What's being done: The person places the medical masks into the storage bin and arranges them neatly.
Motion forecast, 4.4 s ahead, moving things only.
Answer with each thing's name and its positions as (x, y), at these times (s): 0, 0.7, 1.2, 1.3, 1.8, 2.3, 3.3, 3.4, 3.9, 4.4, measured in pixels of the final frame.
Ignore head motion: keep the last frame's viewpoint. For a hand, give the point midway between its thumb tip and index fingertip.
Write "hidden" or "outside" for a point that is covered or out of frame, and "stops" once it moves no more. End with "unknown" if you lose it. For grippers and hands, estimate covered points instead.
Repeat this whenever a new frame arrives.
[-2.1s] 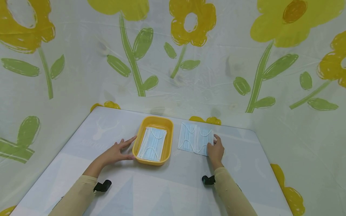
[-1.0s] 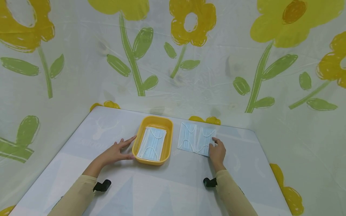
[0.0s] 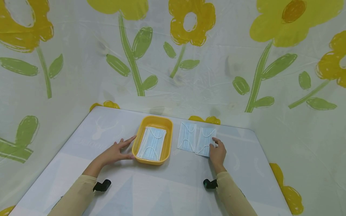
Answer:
light blue medical mask: (206, 142) (207, 141) (206, 140) (206, 140) (205, 139) (203, 138) (195, 139) (195, 139) (192, 137) (189, 137)
right hand: (212, 142) (212, 140) (212, 138) (212, 138) (211, 137) (208, 137) (200, 137) (200, 137) (197, 136) (194, 135)

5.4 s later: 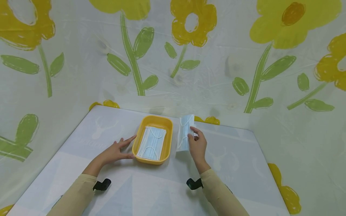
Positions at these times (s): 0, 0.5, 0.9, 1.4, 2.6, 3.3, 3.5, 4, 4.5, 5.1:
light blue medical mask: (185, 133) (181, 132) (180, 132) (175, 134) (161, 137) (155, 138) (153, 138) (149, 138) (150, 141) (151, 142)
right hand: (189, 131) (186, 130) (183, 130) (179, 131) (164, 134) (157, 134) (155, 134) (151, 135) (151, 138) (155, 140)

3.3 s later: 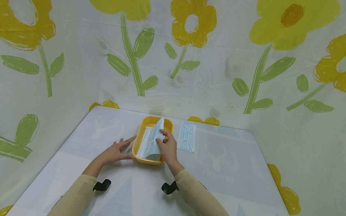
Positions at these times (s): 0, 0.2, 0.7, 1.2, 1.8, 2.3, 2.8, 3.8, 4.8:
right hand: (156, 135) (154, 135) (151, 136) (150, 139) (155, 140) (159, 140) (163, 140) (172, 138) (182, 138)

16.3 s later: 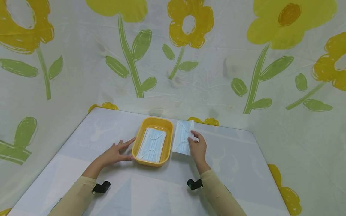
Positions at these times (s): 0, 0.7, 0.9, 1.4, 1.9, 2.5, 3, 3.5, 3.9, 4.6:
light blue medical mask: (183, 137) (177, 137) (173, 137) (166, 138) (160, 139) (152, 141) (150, 142) (151, 144) stops
right hand: (189, 135) (183, 134) (180, 135) (172, 135) (165, 135) (157, 137) (153, 140) (156, 141) (164, 140) (177, 143)

